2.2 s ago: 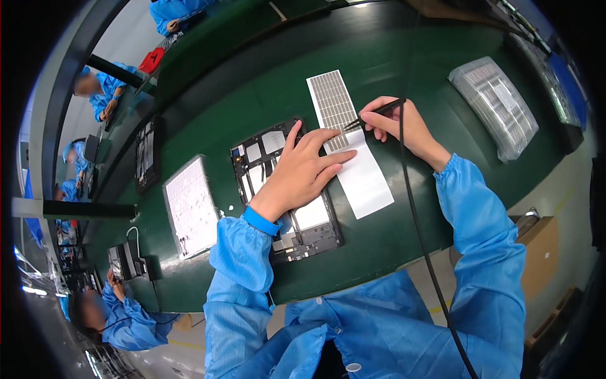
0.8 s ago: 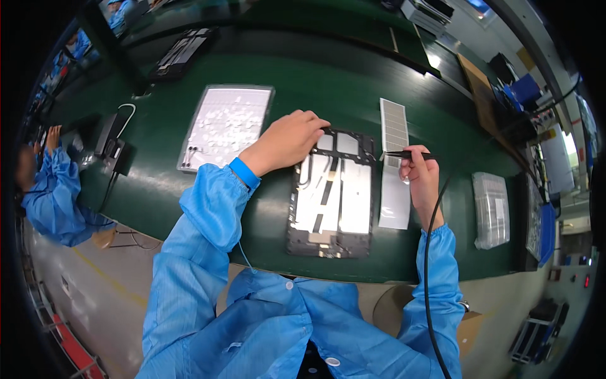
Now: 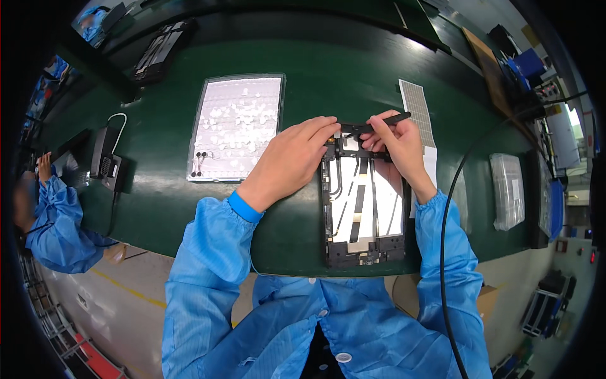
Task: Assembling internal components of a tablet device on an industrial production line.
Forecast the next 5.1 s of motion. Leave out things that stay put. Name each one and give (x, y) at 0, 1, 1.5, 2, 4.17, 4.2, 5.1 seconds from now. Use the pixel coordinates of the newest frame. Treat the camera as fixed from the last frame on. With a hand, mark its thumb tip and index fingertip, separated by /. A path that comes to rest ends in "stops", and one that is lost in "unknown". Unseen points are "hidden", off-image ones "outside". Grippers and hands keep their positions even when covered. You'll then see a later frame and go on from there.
black tweezers: (379, 124) (377, 123) (443, 144) (443, 146) hidden hidden (279, 89)
left hand: (323, 148)/(338, 125) (317, 149)/(343, 144) (403, 166)/(412, 161) unknown
right hand: (372, 118)/(369, 122) (373, 120)/(370, 118) (446, 137)/(440, 137) (442, 139)/(437, 141) (356, 110)/(351, 100) (334, 115)/(329, 106) (256, 118)/(270, 105)

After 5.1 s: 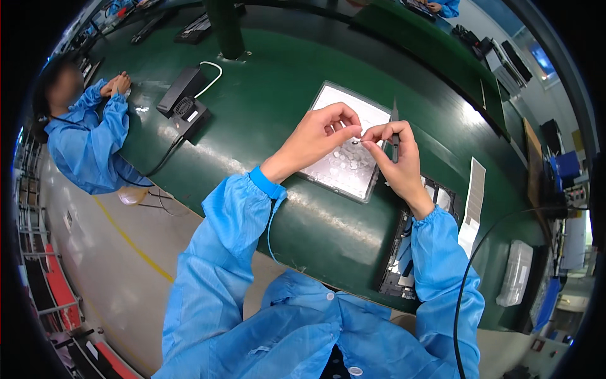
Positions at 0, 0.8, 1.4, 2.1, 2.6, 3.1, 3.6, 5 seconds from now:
black tweezers: (395, 128) (393, 129) (389, 122) (450, 176) (476, 206) (466, 204) (461, 198) (459, 107)
open black tablet chassis: (417, 237) (417, 237) (417, 237) (417, 237) (417, 237) (417, 237) (417, 237) (423, 94)
small black wired component: (359, 139) (359, 142) (355, 132) (454, 161) (449, 212) (443, 211) (440, 210) hidden
left hand: (357, 130)/(356, 127) (353, 143)/(349, 138) (341, 133)/(345, 128) (448, 162)/(447, 154) (445, 206)/(445, 201) (439, 214)/(438, 210) (437, 212)/(439, 205) (437, 210)/(442, 187)
right hand: (365, 141)/(382, 137) (364, 140)/(380, 136) (363, 133)/(376, 128) (463, 162)/(466, 157) (460, 203)/(471, 200) (444, 212)/(457, 202) (442, 210)/(456, 199) (448, 102)/(458, 102)

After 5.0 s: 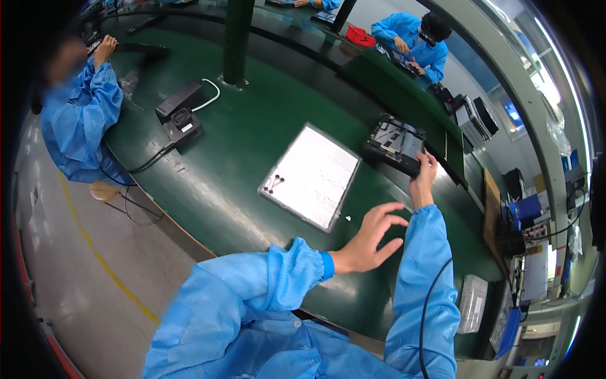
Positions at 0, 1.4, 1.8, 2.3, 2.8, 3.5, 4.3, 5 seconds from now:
black tweezers: (425, 157) (435, 258) (444, 243) hidden hidden (479, 150) (456, 252) (438, 254)
open black tablet chassis: (395, 144) (353, 109) stops
open black tablet chassis: hidden (435, 75) (435, 75) (435, 75) (398, 90) (467, 149) (393, 268) (393, 268)
left hand: (398, 241)/(403, 222) (383, 256)/(381, 258) (383, 268)/(382, 270) (393, 269)/(391, 272) (397, 267)/(398, 269) (393, 227)/(401, 237) (362, 256)/(380, 241) (410, 260)/(415, 260)
right hand: (416, 152)/(425, 153) (434, 254)/(435, 248) (437, 233)/(439, 227) (401, 115)/(403, 105) (392, 108)/(388, 99) (465, 155)/(466, 139) (447, 248)/(452, 238) (440, 250)/(433, 249)

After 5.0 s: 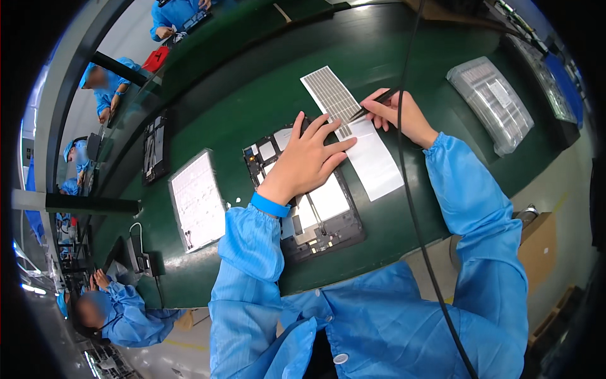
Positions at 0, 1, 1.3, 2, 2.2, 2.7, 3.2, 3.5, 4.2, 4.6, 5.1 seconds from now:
black tweezers: (373, 104) (389, 89) (298, 114) (282, 132) (281, 131) (332, 86) (369, 110) (368, 112) (319, 102) (315, 109) (324, 96)
left hand: (340, 152)/(353, 141) (326, 154)/(330, 133) (272, 173)/(255, 148) (274, 187)/(257, 167) (273, 186)/(261, 168) (269, 183)/(270, 170) (341, 160)/(350, 148) (342, 160)/(351, 148) (281, 159)/(283, 151) (286, 163)/(289, 155) (296, 167)/(297, 152)
right hand: (366, 101)/(363, 105) (375, 82)/(370, 89) (284, 116)/(291, 119) (270, 135)/(278, 137) (268, 137)/(276, 139) (317, 92)/(318, 93) (361, 106)/(361, 112) (360, 106)/(362, 112) (304, 105)/(311, 114) (301, 111)/(310, 119) (310, 102)/(311, 102)

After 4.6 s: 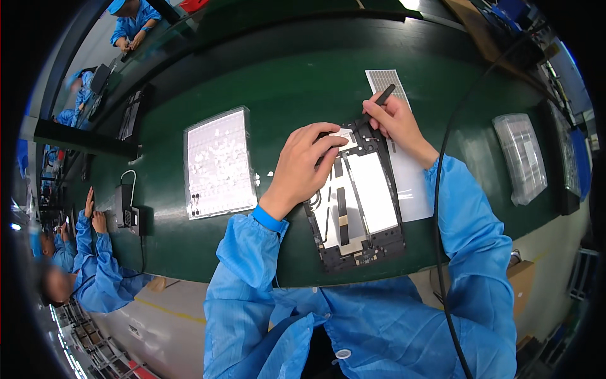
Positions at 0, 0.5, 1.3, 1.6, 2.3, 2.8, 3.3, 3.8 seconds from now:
black tweezers: (376, 104) (387, 96) (203, 184) (207, 176) (238, 144) (234, 148) (234, 147) (229, 151)
small black wired component: hidden hidden hidden (206, 184) (223, 169) (222, 175) stops
left hand: (334, 150)/(340, 142) (341, 157)/(349, 142) (305, 213)/(282, 221) (303, 216)/(282, 223) (225, 175)/(218, 174) (224, 180)/(219, 180) stops
right hand: (363, 102)/(366, 112) (372, 96)/(370, 96) (214, 186)/(204, 192) (217, 181)/(208, 185) (222, 162)/(230, 149) (221, 170)/(226, 155) (219, 167)/(224, 152) (221, 175)/(222, 158)

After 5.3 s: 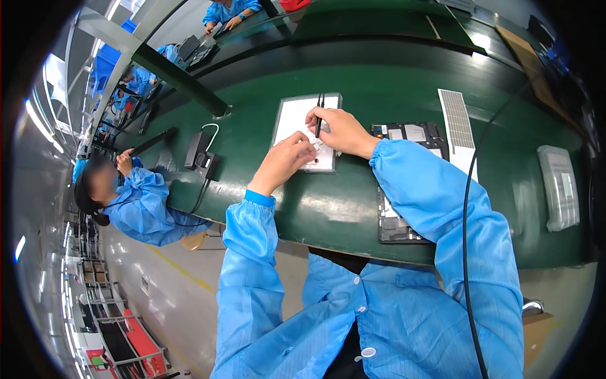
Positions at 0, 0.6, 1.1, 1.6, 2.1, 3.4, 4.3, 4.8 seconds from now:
black tweezers: (319, 116) (342, 117) (366, 87) (447, 126) (440, 130) (426, 37) hidden hidden
open black tablet chassis: (410, 183) (410, 183) (410, 183) (410, 183) (410, 183) (390, 55) (322, 69) (322, 69)
small black wired component: (313, 148) (313, 149) (350, 136) (430, 142) (423, 144) hidden hidden hidden
left hand: (310, 158)/(311, 154) (311, 156)/(310, 151) (347, 139)/(345, 133) (429, 146)/(427, 134) (423, 147)/(424, 135) (396, 144)/(402, 141) (422, 179)/(425, 182) (422, 176)/(425, 180)
right hand: (317, 128)/(310, 120) (337, 123)/(330, 115) (352, 92)/(348, 85) (433, 133)/(437, 118) (424, 141)/(432, 124) (411, 45)/(421, 40) (362, 29)/(351, 28) (362, 33)/(351, 29)

